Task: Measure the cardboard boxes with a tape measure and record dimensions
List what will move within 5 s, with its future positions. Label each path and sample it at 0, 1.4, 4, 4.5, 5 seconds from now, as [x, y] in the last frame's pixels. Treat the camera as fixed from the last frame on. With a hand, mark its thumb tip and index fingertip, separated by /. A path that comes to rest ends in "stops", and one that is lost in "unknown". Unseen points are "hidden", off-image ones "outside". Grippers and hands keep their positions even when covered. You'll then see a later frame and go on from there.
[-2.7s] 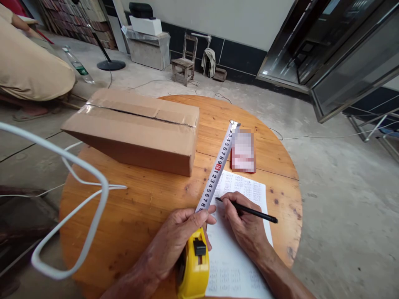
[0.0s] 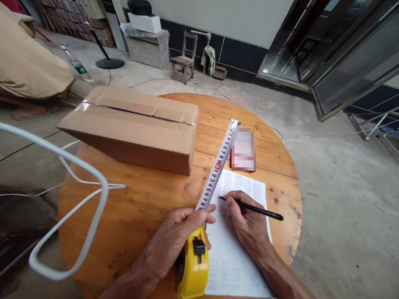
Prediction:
yellow tape measure: [194, 260] [194, 261] hidden hidden outside
black pen: [251, 208] [266, 207] [243, 256] stops
taped brown cardboard box: [133, 127] [133, 127] [119, 176] [108, 184] [116, 182]
right hand: [229, 198]/[225, 202] [242, 193]/[240, 186] [142, 217]/[123, 130] [138, 240]/[114, 159] [164, 236]/[142, 158]

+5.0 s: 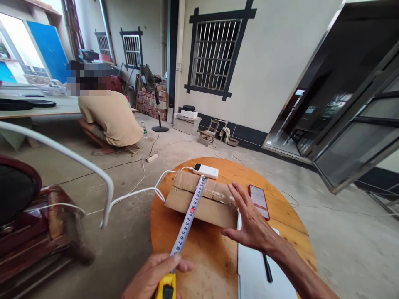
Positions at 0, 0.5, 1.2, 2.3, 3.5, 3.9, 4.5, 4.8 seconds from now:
yellow tape measure: [166, 287] [118, 254] [136, 204] [132, 205] [133, 212] [129, 205] [127, 205] [125, 246]
taped brown cardboard box: [203, 199] [201, 209] [202, 213] [203, 213] [201, 213] [202, 212] [203, 210] [213, 199]
left hand: [177, 253]/[182, 266] [169, 233]/[158, 253] [172, 204]/[163, 212] [162, 205]/[153, 213] [164, 211]/[158, 218] [159, 202]/[161, 205] [160, 192]/[156, 199] [159, 209]/[154, 222]
right hand: [226, 229]/[230, 187] [227, 242]/[244, 193] [227, 246]/[242, 198] [227, 241]/[238, 198] [228, 242]/[232, 215] [227, 238]/[231, 214] [227, 233]/[236, 195] [237, 202]/[243, 184]

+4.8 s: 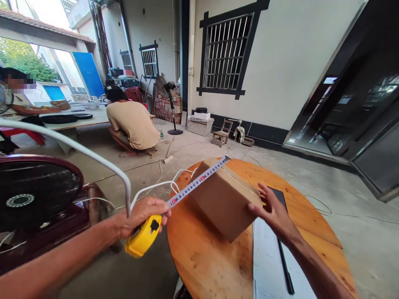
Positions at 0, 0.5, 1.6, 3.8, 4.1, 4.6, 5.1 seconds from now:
yellow tape measure: [144, 236] [145, 268] [161, 264] [203, 289] [242, 285] [254, 257] [251, 257]
black pen: [285, 267] [285, 267] [285, 267] [286, 261] [335, 262] [308, 254] [318, 258]
taped brown cardboard box: [224, 199] [220, 208] [217, 210] [219, 172] stops
left hand: [173, 205]/[169, 217] [173, 229]/[170, 245] [175, 239]/[171, 253] [223, 262]/[219, 274] [254, 247]/[256, 261] [259, 228]/[263, 240] [259, 229]/[263, 242]
right hand: [249, 204]/[257, 184] [253, 200]/[245, 199] [255, 201]/[248, 202] [291, 268]/[285, 269] [318, 258]/[315, 256] [289, 242]/[283, 240] [294, 242]/[289, 246]

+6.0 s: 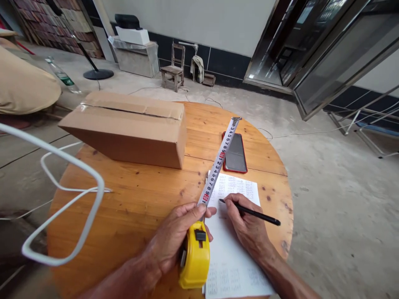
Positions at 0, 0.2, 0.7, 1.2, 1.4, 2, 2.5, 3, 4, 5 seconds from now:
left hand: [205, 204]/[211, 215] [206, 204]/[209, 215] [206, 204]/[212, 215] [207, 204]/[214, 213] [207, 205]/[216, 212] stops

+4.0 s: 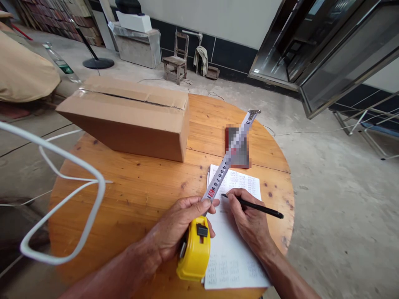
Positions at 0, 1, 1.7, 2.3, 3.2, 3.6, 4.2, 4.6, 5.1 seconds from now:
black pen: [252, 205] [257, 206] [254, 206] [261, 205] [256, 205] [257, 205] [269, 201] [258, 221] [241, 207]
right hand: [231, 196]/[227, 200] [234, 196]/[231, 199] [232, 196]/[228, 201] [237, 195]/[234, 200] [234, 195]/[231, 199] [234, 195]/[231, 200] [251, 190]/[247, 181] [256, 210]/[242, 197] [245, 232]/[237, 216]

